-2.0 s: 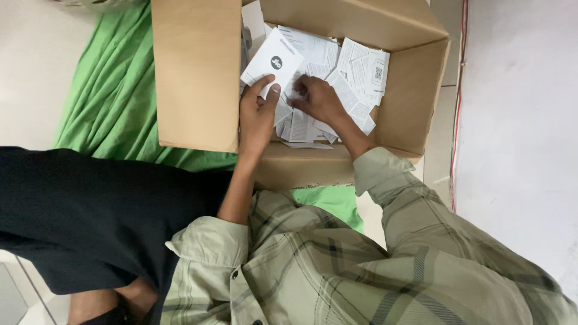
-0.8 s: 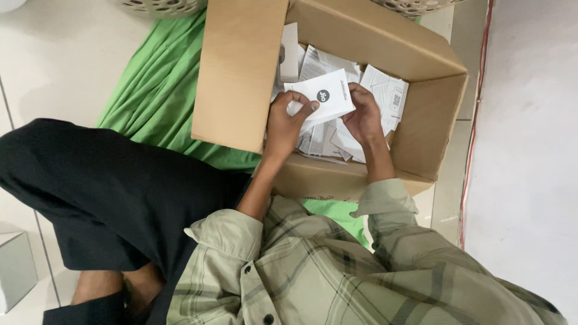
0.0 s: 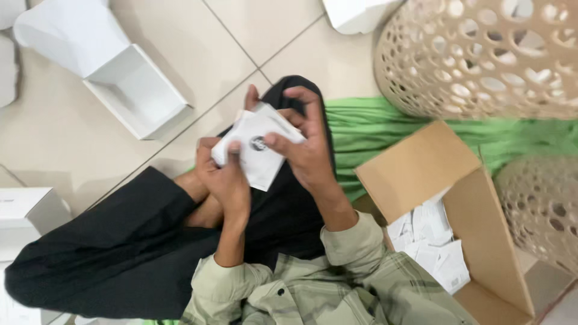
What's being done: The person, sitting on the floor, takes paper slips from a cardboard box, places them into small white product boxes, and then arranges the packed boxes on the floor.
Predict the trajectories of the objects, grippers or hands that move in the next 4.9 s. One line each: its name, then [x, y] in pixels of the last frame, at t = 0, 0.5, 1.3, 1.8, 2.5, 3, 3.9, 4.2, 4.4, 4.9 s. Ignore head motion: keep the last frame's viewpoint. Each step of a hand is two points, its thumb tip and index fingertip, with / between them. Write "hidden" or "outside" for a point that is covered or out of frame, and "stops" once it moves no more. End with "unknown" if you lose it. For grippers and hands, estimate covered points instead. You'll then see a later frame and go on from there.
white Jio leaflet bunch: [259, 144] [143, 105] [143, 105] [143, 105] [143, 105] [143, 105] [143, 105] [143, 105] hidden hidden
beige perforated plastic basket: [483, 56] [483, 56] [483, 56] outside [489, 11] [479, 71] outside [381, 31] stops
folded white cardboard insert: hidden hidden hidden hidden hidden hidden outside outside [145, 58] [118, 114]
left hand: [241, 147]/[235, 153] [105, 163]/[96, 163] [275, 117]/[276, 84] outside [534, 50]/[530, 62] [476, 124]/[486, 124] outside outside [15, 124]/[52, 45] [102, 112]/[80, 106]
right hand: [270, 146]/[287, 107] [155, 124]/[160, 99] [266, 128]/[270, 97] outside [467, 24]/outside [427, 27]/[423, 26] outside outside [208, 28]/[210, 26] [123, 86]/[135, 86]

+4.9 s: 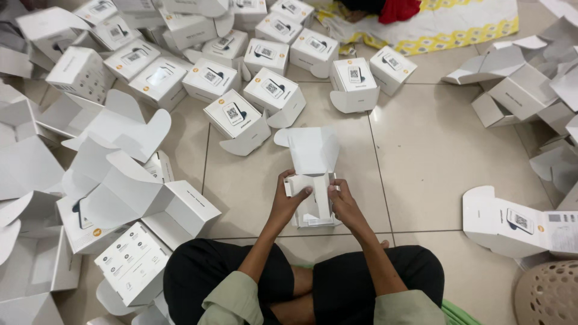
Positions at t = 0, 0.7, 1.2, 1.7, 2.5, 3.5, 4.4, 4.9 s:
open white product box: [315, 200] [315, 200] [315, 200] [322, 189] [331, 187] stops
folded white cardboard insert: [310, 194] [315, 174] [314, 178] [320, 183] [326, 179] stops
left hand: [308, 189]/[294, 174] [302, 174]/[297, 162] [302, 177]/[298, 163] [313, 203]/[305, 198] [324, 216]/[324, 196] [323, 219]/[311, 193] [320, 221]/[309, 196] [318, 224]/[310, 195]
right hand: [330, 185]/[329, 186] [322, 179]/[336, 170] [317, 182]/[332, 179] [325, 184]/[326, 172] [335, 181]/[335, 177] [328, 214]/[330, 202] [324, 201]/[322, 199] [327, 195]/[324, 194]

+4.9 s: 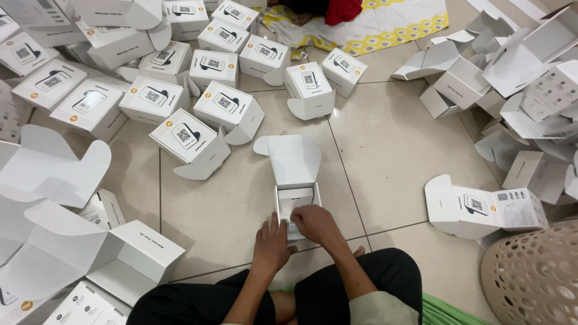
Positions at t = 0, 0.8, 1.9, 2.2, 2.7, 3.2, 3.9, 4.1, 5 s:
open white product box: [298, 209] [302, 212] [339, 269] stops
folded white cardboard insert: [296, 204] [301, 209] [336, 226] [336, 226] hidden hidden hidden hidden hidden
left hand: [296, 250]/[282, 220] [292, 253]/[282, 218] [326, 287]/[330, 260] outside outside outside outside outside outside
right hand: [299, 218]/[296, 217] [305, 239]/[304, 239] [334, 286]/[335, 286] outside outside outside outside outside outside

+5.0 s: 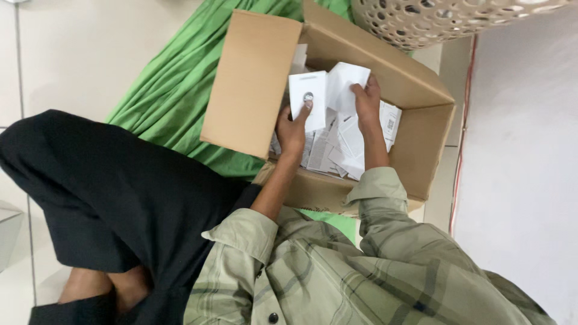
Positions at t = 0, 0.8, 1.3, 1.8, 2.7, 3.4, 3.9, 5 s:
white Jio leaflet: [308, 100] [295, 89] [295, 85] [314, 103] [293, 94] [304, 101] [305, 100] [20, 302]
folded white Jio leaflet: [346, 87] [365, 89] [348, 93] [337, 82] hidden hidden hidden hidden
white leaflet with QR code: hidden hidden hidden hidden [326, 105] [337, 78] [331, 107] hidden
left hand: [311, 103]/[305, 106] [300, 95]/[302, 97] [302, 94]/[307, 100] [318, 112]/[315, 116] [296, 98]/[294, 96] [300, 99]/[305, 100] [304, 102]/[308, 104] [11, 323]/outside
right hand: [351, 82]/[354, 70] [385, 81]/[388, 74] [355, 85]/[344, 82] [363, 79]/[344, 76] [322, 107]/[322, 105] [335, 92]/[331, 83] [318, 128]/[311, 105] [25, 291]/outside

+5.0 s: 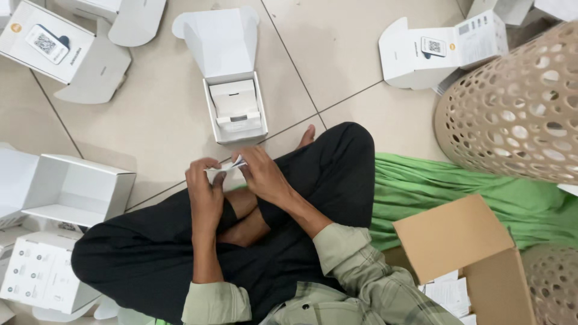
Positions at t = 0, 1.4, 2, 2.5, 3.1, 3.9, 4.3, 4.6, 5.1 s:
beige perforated plastic basket: [551, 284] [551, 284] [551, 284] outside outside outside outside outside outside
white Jio leaflet: [226, 168] [254, 161] [455, 293] [479, 280] stops
left hand: [222, 175]/[219, 166] [260, 174]/[245, 156] outside/[473, 300] [501, 321]/[523, 292] outside outside outside outside outside
right hand: [245, 170]/[239, 160] [276, 167]/[276, 159] [467, 311]/[476, 311] outside outside outside outside outside outside

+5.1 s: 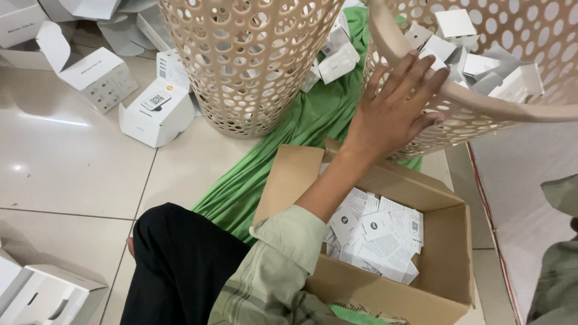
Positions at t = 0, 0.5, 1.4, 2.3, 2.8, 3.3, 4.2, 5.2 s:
open white product box: [52, 298] [52, 298] [52, 298] [52, 298] [61, 294] [65, 291] [66, 295] [54, 299]
beige perforated plastic basket: [470, 72] [177, 275] stops
notched white cardboard insert with icons: [390, 83] [257, 142] outside [31, 315] outside outside [44, 318] [29, 322]
left hand: [444, 114]/[437, 74] [153, 195]/[176, 166] outside [61, 314]/[33, 318] [89, 314]/[38, 323] [100, 317]/[39, 321] [103, 300]/[38, 311] [103, 298]/[38, 315]
right hand: [435, 71]/[440, 52] [272, 129]/[287, 110] [45, 281]/[48, 272] [74, 266]/[72, 258] outside/[27, 307] [41, 323]/[46, 297] [99, 281]/[65, 263] [90, 294]/[36, 283]

